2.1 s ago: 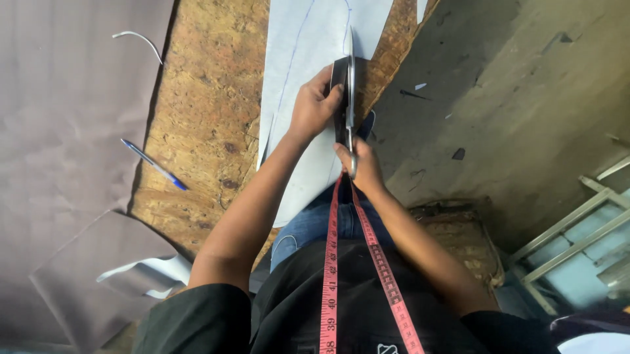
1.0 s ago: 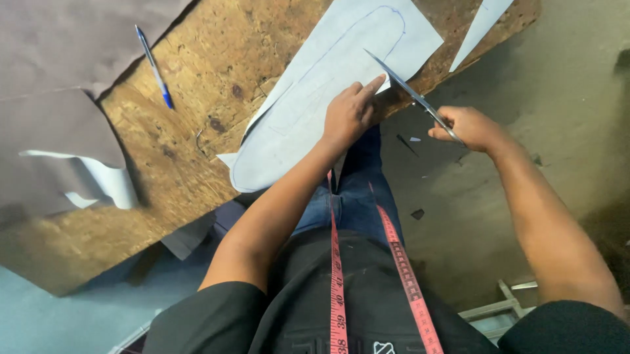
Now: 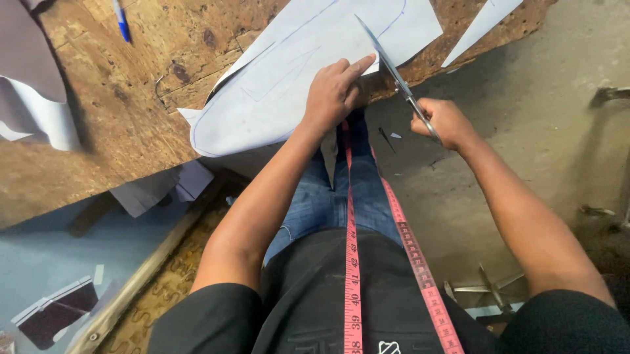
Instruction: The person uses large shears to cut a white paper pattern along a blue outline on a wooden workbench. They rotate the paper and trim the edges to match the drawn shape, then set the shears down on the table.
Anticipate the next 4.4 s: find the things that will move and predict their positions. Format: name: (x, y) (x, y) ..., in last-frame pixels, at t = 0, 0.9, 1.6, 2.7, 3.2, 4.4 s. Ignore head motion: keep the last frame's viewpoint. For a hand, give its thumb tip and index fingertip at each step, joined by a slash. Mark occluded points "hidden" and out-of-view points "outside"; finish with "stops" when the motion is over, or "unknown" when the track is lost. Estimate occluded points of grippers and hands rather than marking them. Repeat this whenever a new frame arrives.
large metal shears: (400, 83) (385, 100) (348, 87) (338, 87) (340, 86) (347, 83)
white pattern sheet with blue outline: (297, 73) (301, 61) (309, 39) (325, 34) stops
left hand: (352, 87)/(372, 55) (349, 82)/(365, 48) (341, 70)/(364, 54) (348, 63)/(360, 60) (345, 65)/(355, 64) (348, 62)/(362, 53)
right hand: (416, 123)/(419, 124) (377, 151)/(377, 149) (310, 117)/(309, 125) (298, 105)/(290, 120) (297, 109)/(289, 122) (311, 107)/(307, 118)

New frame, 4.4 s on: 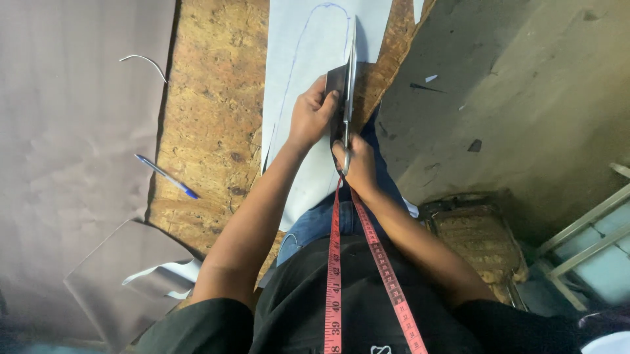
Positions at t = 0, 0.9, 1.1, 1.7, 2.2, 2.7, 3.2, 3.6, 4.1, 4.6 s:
large metal shears: (349, 101) (354, 91) (358, 89) (363, 81) (369, 81) (374, 78) (378, 65) (383, 65) (392, 59) (399, 52)
white pattern sheet with blue outline: (302, 87) (300, 89) (301, 88) (300, 88) (299, 95) (303, 119) (307, 124) stops
left hand: (337, 92)/(342, 75) (338, 91)/(344, 73) (339, 91)/(345, 73) (339, 91)/(343, 72) (336, 90)/(340, 69) (337, 60)/(329, 38) (343, 42)/(333, 13) stops
right hand: (337, 142)/(340, 151) (342, 138)/(346, 147) (346, 135)/(351, 144) (355, 132)/(360, 139) (367, 133)/(373, 141) (375, 133)/(378, 137) (382, 119)/(388, 124) (390, 117)/(395, 124) (406, 110)/(411, 117) (417, 101)/(423, 106)

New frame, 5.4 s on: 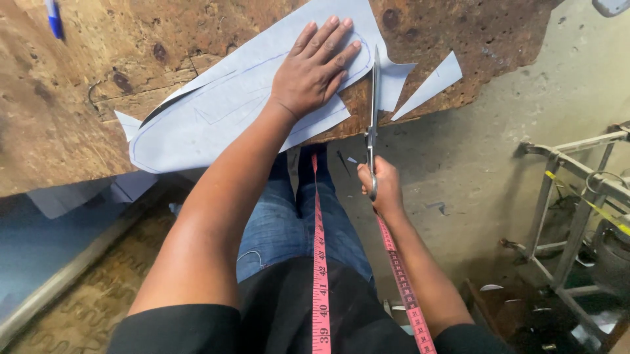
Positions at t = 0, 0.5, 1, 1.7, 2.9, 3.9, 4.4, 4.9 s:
large metal shears: (373, 122) (377, 124) (383, 120) (389, 115) (405, 107) (414, 103) (408, 96) (409, 99)
left hand: (346, 71)/(360, 43) (347, 72)/(360, 42) (349, 71)/(363, 41) (348, 71)/(360, 38) (349, 73)/(360, 41) (353, 73)/(357, 37) (375, 80)/(383, 78) (366, 53)/(379, 59)
right hand: (362, 167)/(364, 176) (369, 167)/(375, 178) (377, 164)/(384, 174) (390, 158)/(404, 169) (412, 149)/(428, 156) (421, 150)/(429, 155) (412, 145)/(421, 154) (415, 145)/(424, 153)

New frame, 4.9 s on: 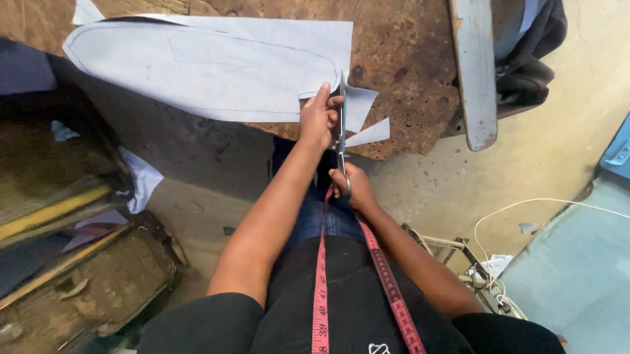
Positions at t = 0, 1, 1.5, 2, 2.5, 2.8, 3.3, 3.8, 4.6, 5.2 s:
large metal shears: (342, 136) (351, 121) (353, 119) (360, 118) (368, 114) (374, 111) (380, 107) (385, 104) (411, 133) (436, 145)
white pattern sheet with blue outline: (219, 67) (216, 69) (215, 69) (216, 71) (217, 70) (219, 70) (223, 72) (221, 68) (259, 80) (307, 84)
left hand: (328, 86)/(334, 96) (329, 90)/(341, 106) (327, 89)/(339, 105) (327, 89)/(339, 105) (326, 87)/(339, 104) (326, 86)/(339, 104) (324, 86)/(338, 103) (326, 86)/(340, 101) (365, 104)/(373, 117) (296, 82)/(250, 84)
right hand: (331, 172)/(334, 182) (344, 158)/(349, 164) (352, 158)/(358, 165) (361, 156)/(369, 162) (374, 149)/(386, 153) (383, 143)/(395, 147) (391, 138)/(404, 140) (401, 136)/(414, 135) (415, 166)/(427, 173) (439, 180)/(452, 187)

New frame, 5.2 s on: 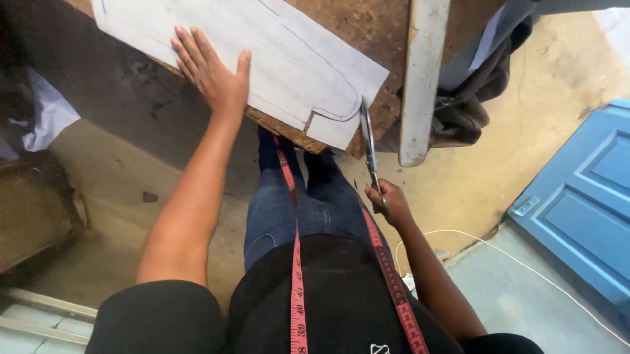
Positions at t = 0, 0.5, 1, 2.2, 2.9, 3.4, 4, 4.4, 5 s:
large metal shears: (371, 155) (360, 153) (366, 144) (379, 140) (382, 134) (384, 131) (383, 122) (383, 121) (380, 112)
white pattern sheet with blue outline: (258, 54) (298, 45) (288, 55) stops
left hand: (246, 48)/(190, 29) (295, 53)/(266, 24) (337, 71)/(309, 48) (336, 71)/(310, 50) (336, 71)/(311, 49) (337, 73)/(311, 50) stops
right hand: (366, 190)/(376, 199) (353, 186)/(358, 194) (358, 175)/(364, 183) (384, 175)/(395, 182) (389, 166)/(399, 170) (395, 164)/(405, 167) (393, 155)/(403, 158) (394, 156)/(405, 158) (392, 147)/(404, 149)

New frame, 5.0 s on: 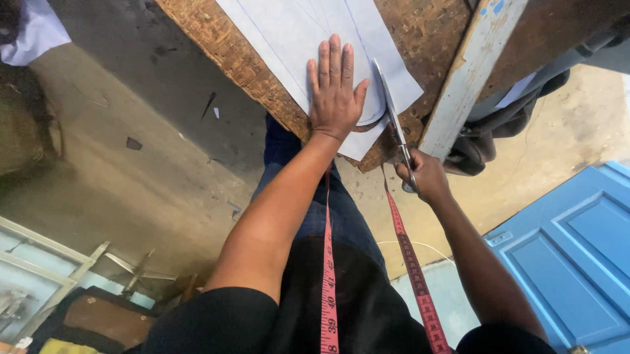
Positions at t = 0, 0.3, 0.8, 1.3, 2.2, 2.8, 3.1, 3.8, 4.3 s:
large metal shears: (397, 128) (398, 126) (396, 116) (397, 118) (393, 102) (393, 95) (391, 92) (387, 82) (383, 72)
right hand: (399, 166)/(410, 172) (401, 167)/(409, 171) (393, 154)/(404, 156) (399, 154)/(406, 158) (393, 139)/(413, 145) (395, 134)/(408, 137) (392, 131)/(409, 135) (390, 124)/(407, 128) (383, 112)/(408, 117)

